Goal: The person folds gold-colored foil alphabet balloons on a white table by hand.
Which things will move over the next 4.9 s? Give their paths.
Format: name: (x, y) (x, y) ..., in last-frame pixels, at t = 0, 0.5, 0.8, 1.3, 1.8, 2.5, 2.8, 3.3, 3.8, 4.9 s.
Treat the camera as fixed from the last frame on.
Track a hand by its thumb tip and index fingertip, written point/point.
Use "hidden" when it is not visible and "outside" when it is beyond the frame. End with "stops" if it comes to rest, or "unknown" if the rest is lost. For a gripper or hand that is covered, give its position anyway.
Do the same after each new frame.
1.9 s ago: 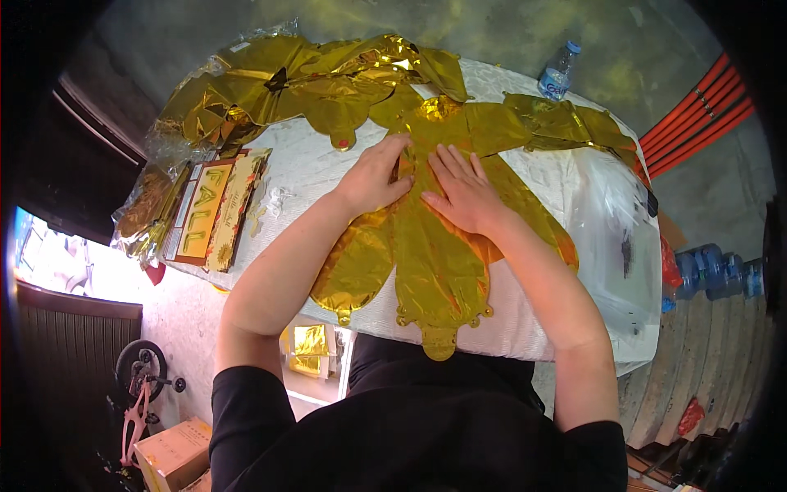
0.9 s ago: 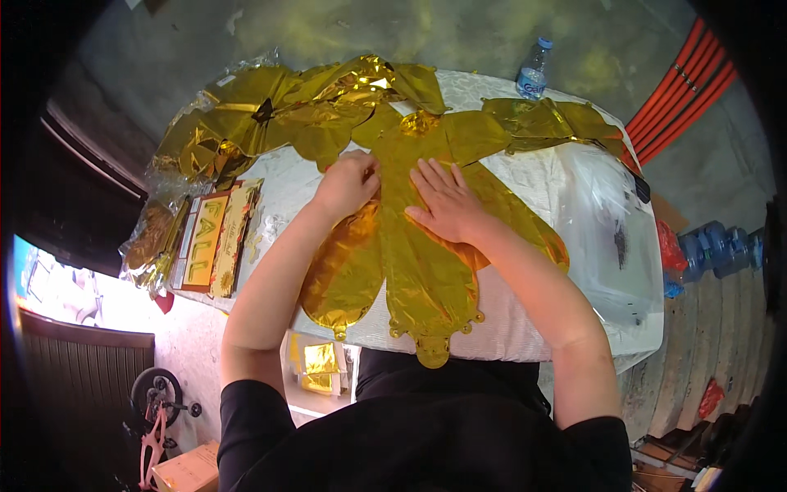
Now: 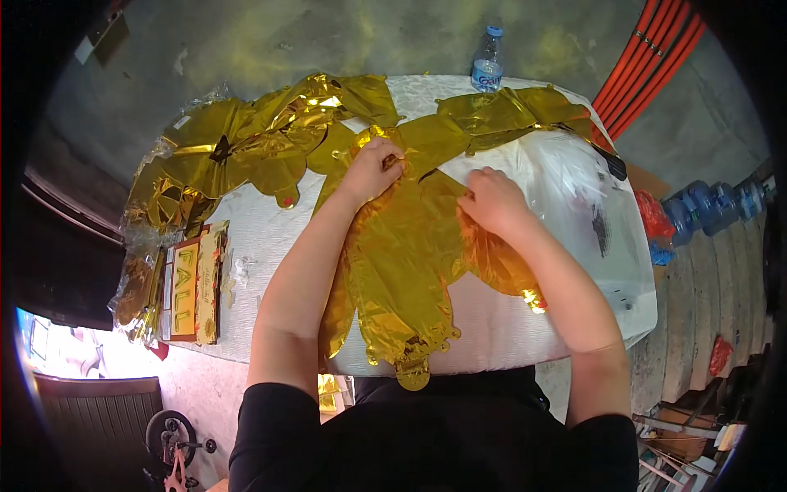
large gold foil balloon: (403, 219) (405, 220) (395, 226) (385, 229) (381, 234) (375, 226) (375, 225) (366, 235) (363, 234) (374, 234)
left hand: (400, 166)/(400, 156) (405, 172)/(399, 158) (402, 174)/(398, 157) (399, 169)/(391, 151) (394, 169)/(380, 157) (388, 158)/(395, 150) (391, 149)/(397, 138) (337, 266)/(321, 236) (313, 312)/(287, 295) (349, 302)/(323, 251)
right hand: (461, 197)/(469, 187) (471, 204)/(486, 206) (396, 209)/(411, 215) (421, 210)/(416, 189) (404, 250)/(403, 201) (399, 251)/(400, 203) unknown

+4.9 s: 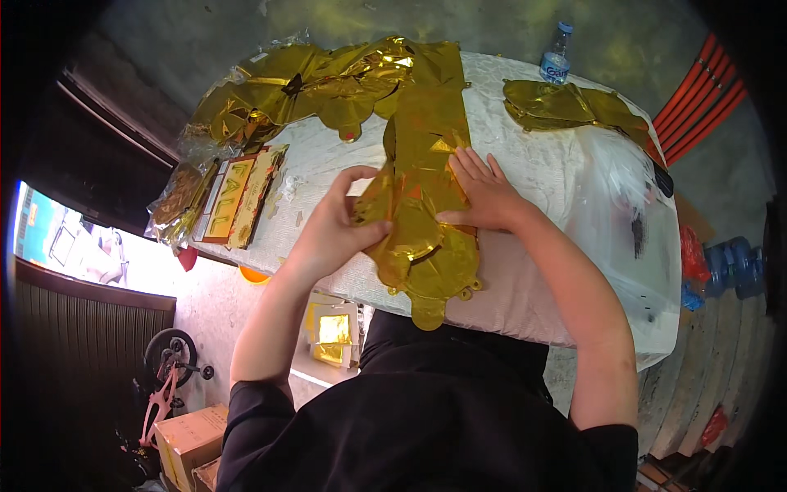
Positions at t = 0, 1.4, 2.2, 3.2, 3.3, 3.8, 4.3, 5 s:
left hand: (386, 228)/(373, 177) (391, 268)/(404, 245) (343, 232)/(319, 211) (400, 191)/(405, 202) (395, 198)/(396, 192) (414, 214)/(419, 169) (419, 206)/(421, 159) unknown
right hand: (441, 221)/(457, 156) (442, 220)/(457, 156) (414, 224)/(424, 178) (417, 233)/(414, 185) (413, 235)/(409, 187) (414, 236)/(412, 182) (412, 243)/(408, 186) (459, 189)/(450, 162)

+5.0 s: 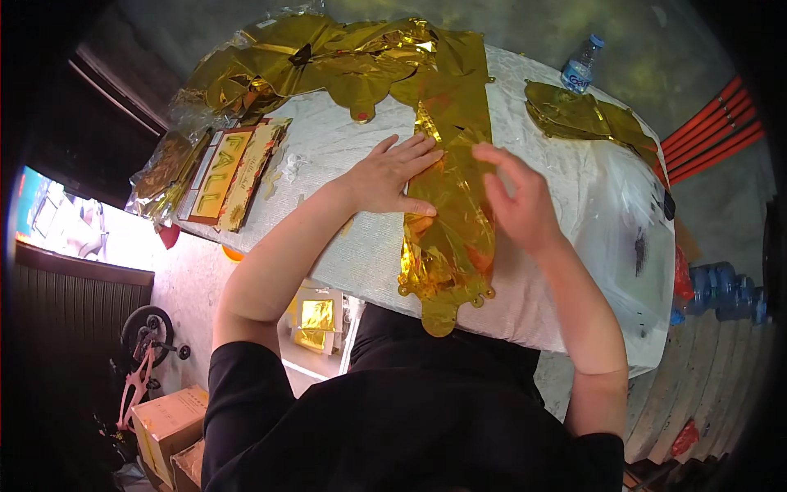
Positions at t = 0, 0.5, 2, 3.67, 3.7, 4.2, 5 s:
large gold foil balloon: (451, 175) (451, 177) (451, 176) (448, 239) (446, 241) (450, 249) (452, 232)
right hand: (479, 188)/(471, 159) (422, 263)/(425, 200) (425, 262)/(428, 203) (422, 330)/(428, 261) (422, 334)/(427, 265) (432, 339)/(436, 273) (474, 268)/(463, 255)

